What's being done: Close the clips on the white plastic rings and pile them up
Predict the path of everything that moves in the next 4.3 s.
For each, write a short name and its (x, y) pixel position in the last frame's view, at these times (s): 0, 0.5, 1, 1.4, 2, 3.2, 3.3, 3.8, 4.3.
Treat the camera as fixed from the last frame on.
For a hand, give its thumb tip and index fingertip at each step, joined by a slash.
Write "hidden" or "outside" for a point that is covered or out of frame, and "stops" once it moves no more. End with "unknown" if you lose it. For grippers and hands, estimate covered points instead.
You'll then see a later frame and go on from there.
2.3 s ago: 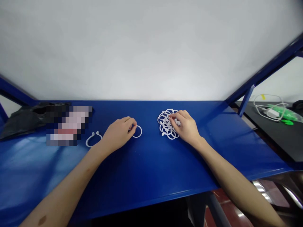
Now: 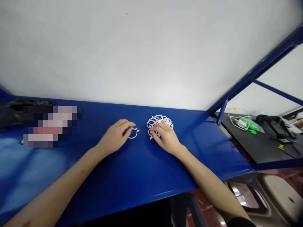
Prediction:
white plastic clip ring: (133, 132) (138, 136) (143, 136) (142, 141) (160, 125) hidden hidden hidden hidden
pile of white plastic rings: (160, 125) (160, 125) (160, 125) (160, 125) (160, 125) (156, 130) (155, 131) (157, 130) (158, 130)
left hand: (135, 130)/(139, 129) (135, 133)/(133, 136) (141, 134)/(142, 136) (138, 140)/(143, 142) (136, 134)/(136, 125) (134, 134)/(135, 126) (134, 134)/(135, 126) (134, 135)/(135, 126) (142, 143)/(139, 128)
right hand: (153, 132)/(151, 131) (141, 146)/(141, 145) (146, 137)/(146, 135) (145, 144)/(142, 145) (159, 125)/(158, 125) (151, 134)/(152, 120) (151, 133)/(153, 119) (151, 134)/(155, 117) (151, 134)/(155, 117)

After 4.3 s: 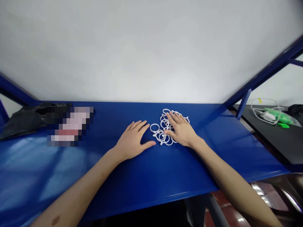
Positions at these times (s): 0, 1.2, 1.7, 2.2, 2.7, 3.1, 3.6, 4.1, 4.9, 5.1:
small bunch of white plastic rings: hidden hidden hidden hidden hidden hidden hidden (156, 134) (147, 133) (141, 132)
left hand: (154, 141)/(149, 125) (160, 147)/(160, 129) (157, 143)/(155, 126) (157, 143)/(159, 131) (153, 139)/(153, 136) (152, 137)/(153, 137) (152, 136)/(154, 135) (149, 135)/(154, 135) (141, 136)/(149, 139) (136, 136)/(141, 138)
right hand: (162, 131)/(166, 114) (166, 124)/(173, 111) (163, 129)/(167, 114) (166, 124)/(169, 114) (160, 135)/(158, 123) (158, 142)/(156, 138) (157, 140)/(157, 139) (157, 142)/(158, 142) (158, 143)/(158, 134) (160, 137)/(159, 132)

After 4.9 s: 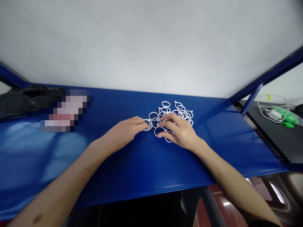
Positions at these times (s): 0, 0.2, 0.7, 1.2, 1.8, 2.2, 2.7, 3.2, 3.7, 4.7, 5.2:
small bunch of white plastic rings: (147, 124) (141, 123) (138, 120) (149, 130) (151, 133) (149, 133) (151, 134) (151, 134) (154, 133) (153, 126) (120, 107)
left hand: (140, 127)/(149, 131) (135, 126)/(140, 129) (138, 125)/(138, 126) (147, 135)/(145, 136) (151, 140)/(147, 139) (147, 141)/(142, 135) (149, 136)/(147, 137) (150, 137)/(144, 140) (153, 139)/(150, 140) (153, 130)/(148, 134) (120, 112)/(121, 112)
right hand: (158, 136)/(159, 126) (160, 129)/(160, 124) (161, 140)/(161, 135) (162, 129)/(160, 129) (159, 134)/(158, 132) (152, 141)/(152, 139) (150, 141)/(154, 140) (151, 140)/(153, 141) (155, 138)/(158, 141) (157, 132)/(156, 133) (168, 120)/(166, 117)

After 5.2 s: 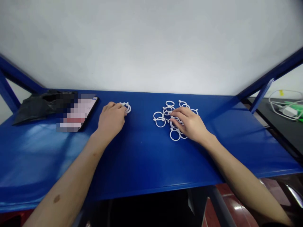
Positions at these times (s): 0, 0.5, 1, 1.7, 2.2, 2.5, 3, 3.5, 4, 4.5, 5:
small bunch of white plastic rings: hidden (177, 133) (173, 134) (167, 137) (166, 137) (166, 137) (162, 133) (158, 134) (159, 131) (159, 133) (155, 142)
left hand: (126, 112)/(127, 113) (157, 130)/(157, 125) (153, 126)/(154, 122) (161, 138)/(161, 135) (158, 132)/(157, 133) (159, 135)/(159, 135) (162, 141)/(158, 132) (161, 144)/(154, 133) (160, 139)/(154, 132) (160, 129)/(162, 126) (159, 132)/(157, 135)
right hand: (173, 119)/(170, 116) (185, 125)/(179, 121) (179, 125)/(179, 126) (167, 132)/(169, 134) (170, 135)/(169, 131) (170, 147)/(169, 140) (166, 140)/(165, 141) (162, 138)/(163, 141) (164, 137)/(163, 140) (163, 139)/(160, 140) (161, 148)/(161, 150)

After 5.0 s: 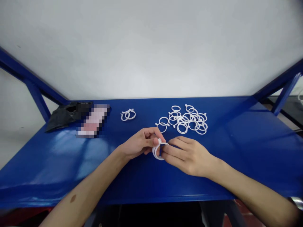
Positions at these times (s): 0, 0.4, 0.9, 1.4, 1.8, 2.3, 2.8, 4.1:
small bunch of white plastic rings: (160, 149) (170, 131) (164, 136) (164, 134) (138, 110) (127, 113) (125, 113) (125, 113)
left hand: (163, 140)/(162, 142) (166, 142)/(167, 136) (165, 141)/(162, 145) (166, 137)/(163, 141) (142, 118)/(143, 119) (130, 117)/(127, 116) (155, 127)/(153, 124) (160, 137)/(154, 134)
right hand: (167, 155)/(167, 157) (174, 137)/(172, 141) (170, 140)/(171, 143) (170, 136)/(171, 140) (174, 129)/(170, 120) (185, 122)/(179, 121) (176, 129)/(181, 128) (174, 132)/(174, 132)

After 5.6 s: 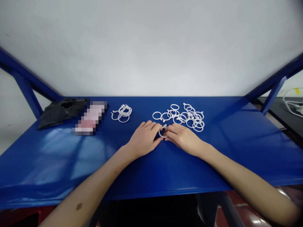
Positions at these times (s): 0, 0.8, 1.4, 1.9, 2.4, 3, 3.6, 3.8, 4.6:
pile of white plastic rings: (186, 117) (186, 117) (186, 117) (186, 117) (186, 117) (188, 117) (193, 118) stops
small bunch of white plastic rings: (163, 132) (163, 133) (164, 133) (163, 127) (131, 108) (138, 114) (132, 115) stops
white plastic clip ring: (175, 107) (175, 107) (175, 107) (175, 107) (175, 107) (173, 110) (172, 112) stops
pair of white plastic rings: (168, 115) (168, 115) (168, 115) (168, 115) (168, 115) (166, 121) (161, 128) (162, 129) (163, 131)
left hand: (161, 137)/(161, 132) (157, 131)/(161, 130) (165, 138)/(159, 140) (163, 130)/(160, 133) (135, 115)/(134, 110) (142, 119)/(140, 116) (139, 115)/(135, 113) (156, 126)/(153, 122) (157, 134)/(161, 137)
right hand: (165, 138)/(165, 137) (168, 138)/(165, 140) (168, 139)/(169, 142) (169, 134)/(165, 132) (177, 122)/(175, 114) (172, 126)/(169, 118) (170, 130)/(167, 129) (168, 132)/(166, 132) (168, 134)/(165, 131)

